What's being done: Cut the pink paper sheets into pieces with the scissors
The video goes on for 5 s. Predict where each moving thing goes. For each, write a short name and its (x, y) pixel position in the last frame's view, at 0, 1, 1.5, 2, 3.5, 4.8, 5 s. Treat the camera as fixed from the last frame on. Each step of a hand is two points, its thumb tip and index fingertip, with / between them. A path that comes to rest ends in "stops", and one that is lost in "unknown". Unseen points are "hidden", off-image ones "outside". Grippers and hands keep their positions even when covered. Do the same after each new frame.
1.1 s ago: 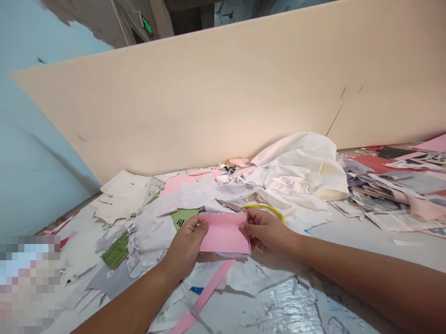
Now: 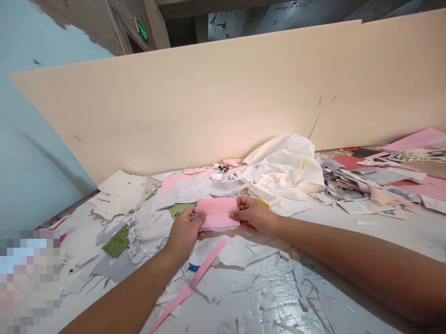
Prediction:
folded stack of pink and white paper: (218, 213) (225, 231) (222, 231) (221, 230) (189, 197) (224, 201) (209, 191)
scissors with red and yellow handles: (238, 196) (238, 196) (238, 196) (238, 196) (242, 188) (245, 181) (248, 173)
left hand: (208, 211)/(207, 212) (217, 222)/(215, 209) (219, 223)/(218, 217) (222, 225)/(220, 216) (192, 194)/(189, 190) (228, 201)/(231, 197) (210, 190)/(208, 190)

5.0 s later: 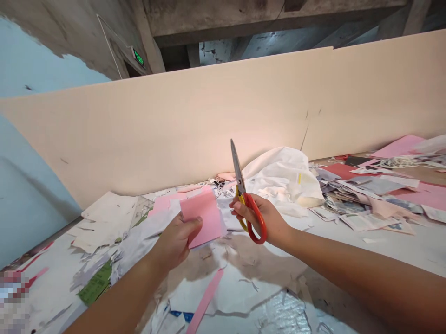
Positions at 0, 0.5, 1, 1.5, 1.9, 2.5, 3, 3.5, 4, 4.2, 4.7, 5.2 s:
folded stack of pink and white paper: (203, 217) (177, 204) (173, 204) (177, 205) (176, 205) (174, 205) (172, 204) (173, 204) (187, 211) stops
scissors with red and yellow handles: (244, 195) (232, 226) (230, 234) (231, 234) (231, 235) (231, 235) stops
left hand: (204, 217)/(202, 215) (180, 202)/(179, 199) (177, 203)/(172, 196) (180, 207)/(179, 205) (178, 208)/(177, 205) (177, 208)/(174, 203) (175, 204)/(169, 195) (175, 203)/(173, 197) (188, 212)/(189, 216) stops
right hand: (235, 204)/(237, 207) (231, 242)/(237, 247) (226, 252)/(239, 248) (227, 245)/(238, 250) (227, 246)/(240, 251) (226, 244)/(243, 249) (224, 244)/(243, 250) (226, 245)/(231, 248) (225, 243)/(239, 248) (224, 246)/(239, 249) (226, 237)/(239, 249) (226, 236)/(241, 250)

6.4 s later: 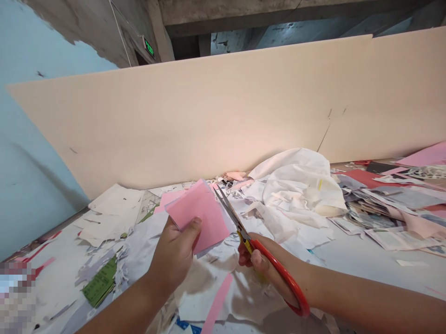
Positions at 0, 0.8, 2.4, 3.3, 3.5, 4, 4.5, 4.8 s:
folded stack of pink and white paper: (198, 216) (212, 227) (212, 228) (212, 227) (208, 224) (212, 228) stops
scissors with red and yellow handles: (249, 242) (251, 243) (252, 241) (257, 233) (251, 241) (252, 244) stops
left hand: (200, 217)/(200, 211) (211, 225)/(208, 210) (213, 227)/(211, 214) (211, 226)/(208, 216) (207, 224)/(202, 211) (210, 226)/(207, 215) (211, 227)/(209, 215) (212, 226)/(208, 211)
right hand: (251, 257)/(243, 262) (254, 245)/(257, 268) (252, 245)/(262, 264) (255, 245)/(247, 248) (251, 250)/(251, 259) (249, 251)/(254, 262) (251, 251)/(255, 264) (250, 248)/(259, 267)

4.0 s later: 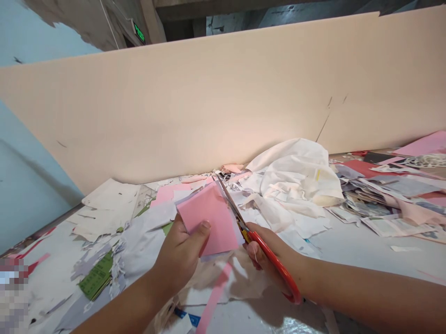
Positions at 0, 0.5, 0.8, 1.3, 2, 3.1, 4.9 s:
folded stack of pink and white paper: (208, 220) (209, 220) (209, 220) (208, 219) (192, 209) (177, 197) (183, 199)
scissors with red and yellow handles: (249, 235) (249, 235) (248, 235) (249, 237) (247, 237) (243, 243) hidden
left hand: (206, 218)/(203, 207) (206, 219)/(205, 207) (207, 218)/(204, 203) (208, 219)/(205, 203) (194, 209)/(194, 200) (181, 198)/(176, 188) (186, 199)/(183, 195)
right hand: (246, 242)/(251, 252) (247, 242)/(252, 255) (247, 239)/(256, 257) (247, 242)/(256, 258) (251, 252)/(243, 251) (240, 253)/(247, 262) unknown

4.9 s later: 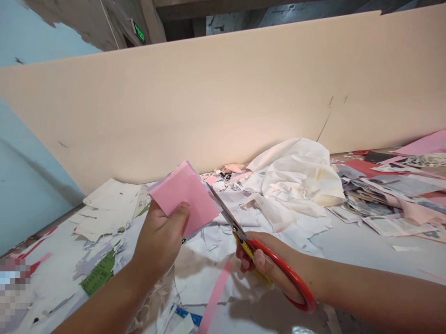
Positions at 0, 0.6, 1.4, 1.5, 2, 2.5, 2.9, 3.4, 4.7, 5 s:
folded stack of pink and white paper: (185, 199) (198, 208) (195, 207) (195, 207) (193, 205) (195, 206) (197, 207) (198, 207) (205, 214) (211, 218)
left hand: (188, 199)/(185, 195) (199, 208)/(198, 206) (197, 206)/(195, 203) (197, 205)/(195, 203) (195, 204)/(194, 202) (197, 207)/(198, 205) (199, 208)/(199, 202) (201, 207)/(201, 209) (207, 213)/(209, 218) (211, 215)/(213, 213)

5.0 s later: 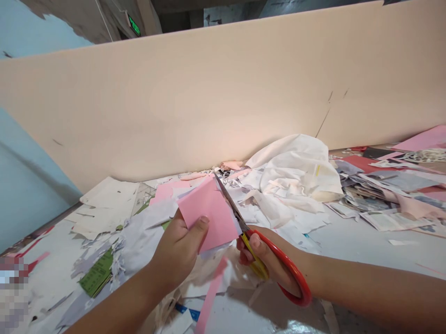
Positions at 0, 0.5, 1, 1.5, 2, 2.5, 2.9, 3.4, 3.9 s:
folded stack of pink and white paper: (208, 215) (210, 217) (209, 217) (204, 212) (235, 255) (235, 256) (234, 245) (234, 231) (232, 227)
scissors with red and yellow handles: (249, 234) (249, 234) (250, 232) (249, 229) (264, 215) (262, 214) (274, 209) stops
left hand: (208, 212)/(210, 210) (209, 214)/(211, 207) (211, 213)/(214, 211) (204, 210)/(208, 207) (235, 248)/(240, 231) (236, 246)/(240, 231) (230, 246)/(232, 229) (210, 216)/(216, 232) (223, 227)/(220, 219)
right hand: (252, 235)/(248, 260) (249, 235)/(254, 264) (249, 234)/(256, 269) (247, 243)/(244, 256) (242, 229)/(251, 235) (243, 232)/(249, 232) (248, 221)/(252, 212) stops

